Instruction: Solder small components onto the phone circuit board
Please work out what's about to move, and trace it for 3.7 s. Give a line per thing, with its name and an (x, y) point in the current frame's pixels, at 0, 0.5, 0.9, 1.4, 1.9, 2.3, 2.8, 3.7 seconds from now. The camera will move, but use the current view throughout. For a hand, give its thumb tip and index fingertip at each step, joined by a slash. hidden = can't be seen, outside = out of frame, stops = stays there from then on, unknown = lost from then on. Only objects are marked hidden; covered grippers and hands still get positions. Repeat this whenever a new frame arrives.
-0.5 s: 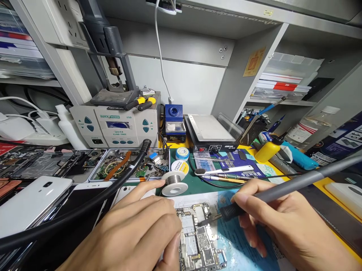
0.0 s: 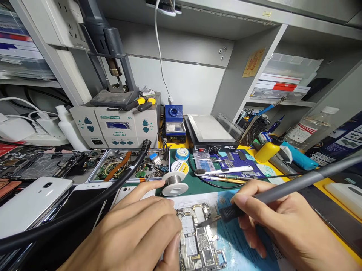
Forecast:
grey-handled soldering iron: (278, 192) (282, 212) stops
left hand: (171, 228)/(182, 240) (165, 220)/(179, 234) (167, 224)/(176, 239) (170, 228)/(181, 234) (169, 227)/(181, 235) (169, 225)/(183, 233) (167, 218)/(179, 235) (165, 220)/(181, 233)
right hand: (230, 202)/(241, 214) (234, 216)/(240, 217) (236, 216)/(241, 218) (236, 216)/(241, 218) (237, 216)/(241, 218) (238, 218)/(241, 218) (238, 219)/(240, 219) (236, 221)/(241, 222)

